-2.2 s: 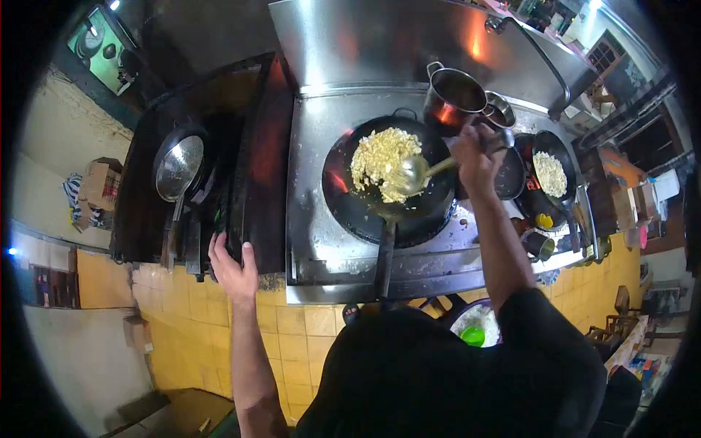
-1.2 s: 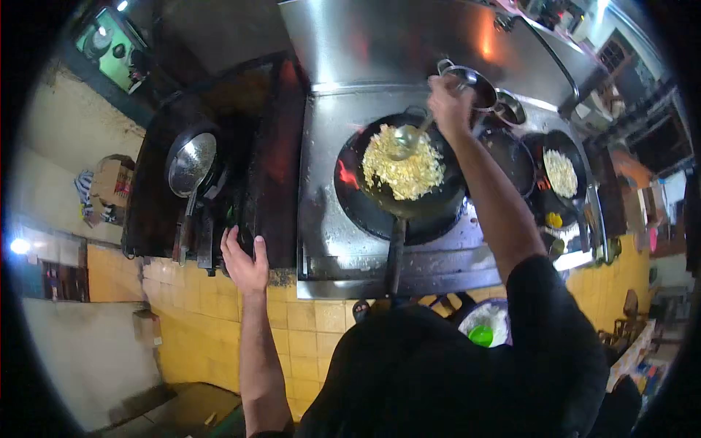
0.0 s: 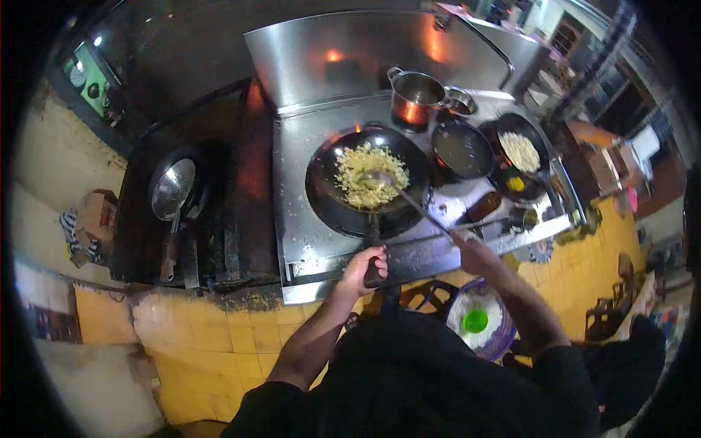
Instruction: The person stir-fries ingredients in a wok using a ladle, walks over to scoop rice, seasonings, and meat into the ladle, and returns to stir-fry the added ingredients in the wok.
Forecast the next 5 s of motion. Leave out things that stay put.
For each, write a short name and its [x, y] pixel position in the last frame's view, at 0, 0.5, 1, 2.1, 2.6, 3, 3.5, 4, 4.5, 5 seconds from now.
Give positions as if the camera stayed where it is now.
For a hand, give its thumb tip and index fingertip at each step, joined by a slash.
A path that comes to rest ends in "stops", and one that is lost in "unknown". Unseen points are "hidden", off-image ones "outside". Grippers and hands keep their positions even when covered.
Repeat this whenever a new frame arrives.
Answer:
black wok with stir-fried egg: [370, 170] [372, 199] [374, 185] [381, 189] [378, 186] [373, 172] [373, 164] [373, 167] [393, 184] [391, 179]
long steel ladle: [414, 204] [420, 217] [434, 207] [433, 197] [427, 222] [438, 196] [418, 183] [391, 192] [440, 221] [430, 218]
left hand: [381, 249]/[380, 253] [388, 285]/[388, 286] [388, 281]/[390, 284] [381, 287]/[384, 284] [384, 254]/[382, 258] [381, 259]/[383, 257] [382, 244]/[385, 238] [382, 241]/[384, 239] [388, 262]/[388, 264] [386, 246]/[384, 249]
right hand: [463, 256]/[452, 229] [469, 267]/[456, 233] [483, 252]/[470, 227] [486, 240]/[474, 217] [488, 262]/[463, 236] [493, 243]/[479, 218] [444, 206]/[435, 199] [423, 226]/[420, 216] [498, 259]/[477, 230] [475, 257]/[458, 231]

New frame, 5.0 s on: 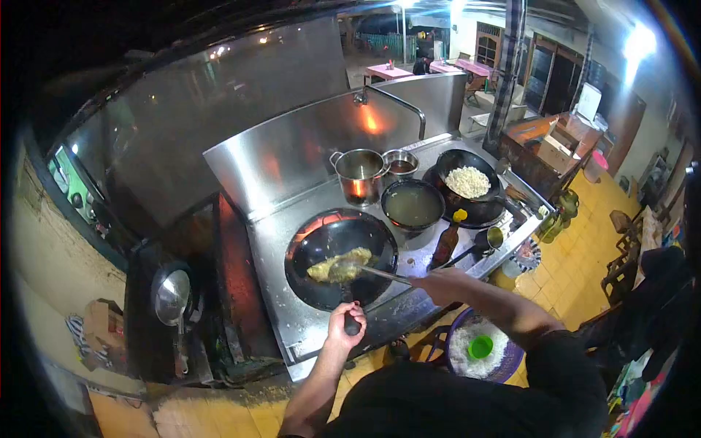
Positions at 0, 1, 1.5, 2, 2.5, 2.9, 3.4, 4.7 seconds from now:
black wok with stir-fried egg: [341, 253] [331, 245] [329, 248] [328, 247] [328, 245] [327, 246] [327, 245] [333, 264]
long steel ladle: [383, 274] [364, 261] [369, 252] [373, 267] [386, 254] [374, 255] [379, 245] [373, 276]
left hand: [354, 307]/[353, 310] [356, 309]/[358, 305] [353, 309]/[358, 308] [351, 327]/[363, 325] [351, 326]/[363, 322] [350, 324]/[363, 323] [350, 320]/[363, 322] [350, 315]/[354, 315]
right hand: [434, 291]/[412, 276] [399, 269]/[388, 261] [411, 274]/[399, 258] [406, 273]/[394, 264] [427, 267]/[414, 256] [412, 270]/[403, 260] [415, 264]/[405, 252] [433, 301]/[407, 281]

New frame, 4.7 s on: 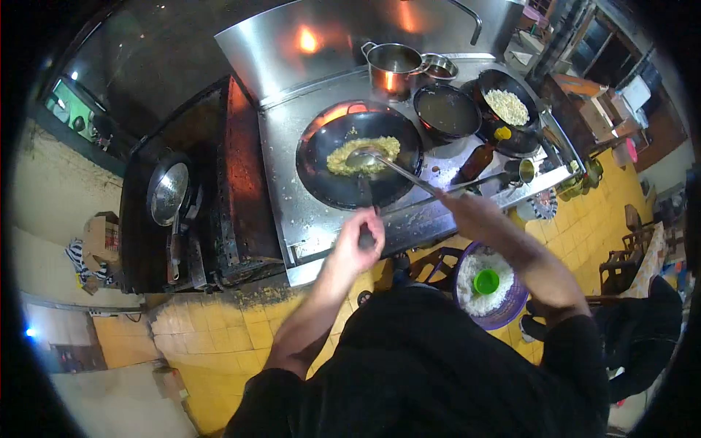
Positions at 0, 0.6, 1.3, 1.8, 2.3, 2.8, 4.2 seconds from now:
black wok with stir-fried egg: [359, 151] [357, 150] [357, 132] [362, 134] [365, 151] [355, 154] [353, 135]
long steel ladle: [405, 173] [423, 151] [390, 156] [412, 164] [411, 167] [417, 170] [404, 146]
left hand: [371, 216]/[375, 216] [376, 241]/[380, 234] [374, 211]/[374, 213] [369, 211]/[373, 207] [376, 231]/[378, 239] [381, 247]/[378, 252] [371, 213]/[374, 209]
right hand: [470, 219]/[444, 188] [489, 188]/[469, 164] [433, 173]/[424, 166] [470, 190]/[451, 174] [476, 206]/[453, 180] [491, 196]/[457, 174] [453, 176]/[440, 159]

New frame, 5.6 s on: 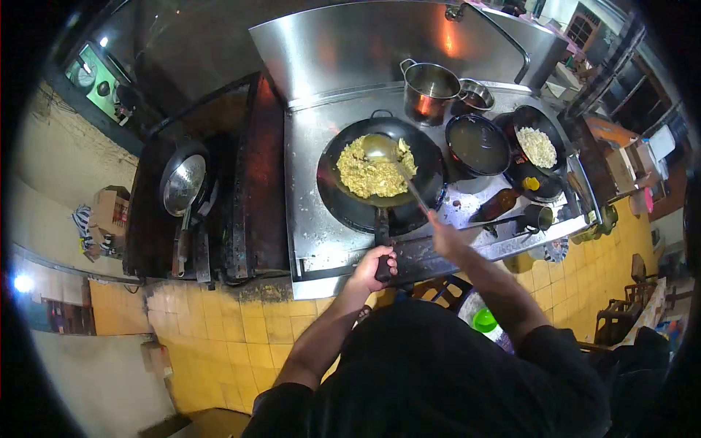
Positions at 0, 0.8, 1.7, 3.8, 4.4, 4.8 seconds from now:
black wok with stir-fried egg: [381, 163] [384, 189] [383, 163] [385, 191] [383, 180] [381, 166]
long steel ladle: [410, 185] [433, 217] [432, 200] [419, 219] [419, 222] [415, 222]
left hand: [389, 246]/[392, 241] [392, 297]/[389, 297] [392, 249]/[394, 245] [399, 298]/[396, 293] [392, 257]/[391, 263] [385, 258]/[384, 259]
right hand: [445, 234]/[440, 208] [484, 273]/[471, 246] [469, 221]/[458, 209] [476, 272]/[454, 239] [472, 276]/[452, 249] [444, 302]/[445, 272]

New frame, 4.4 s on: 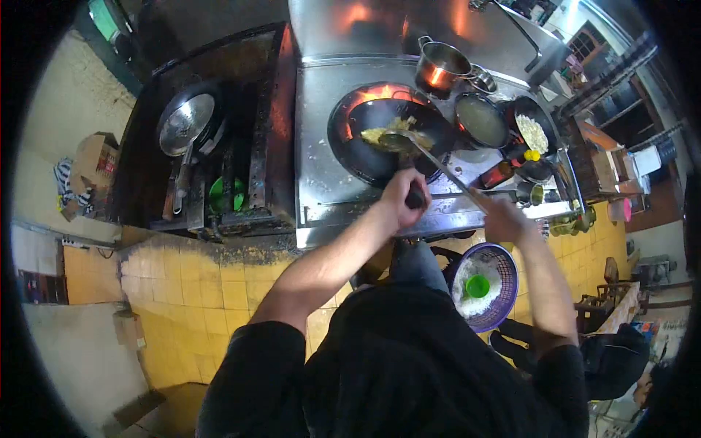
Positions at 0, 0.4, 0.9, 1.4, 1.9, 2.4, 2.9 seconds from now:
long steel ladle: [441, 168] [435, 169] [422, 159] [425, 175] stops
left hand: [424, 190]/[423, 196] [408, 198]/[406, 199] [390, 205]/[397, 207] [367, 277]/[359, 280] [454, 353]/[453, 347] [491, 357]/[485, 352] [549, 323]/[545, 319]
right hand: [490, 218]/[474, 192] [461, 246]/[464, 216] [434, 214]/[439, 191] [400, 342]/[393, 338] [413, 398]/[411, 393] [467, 410]/[465, 407] [514, 386]/[509, 387]

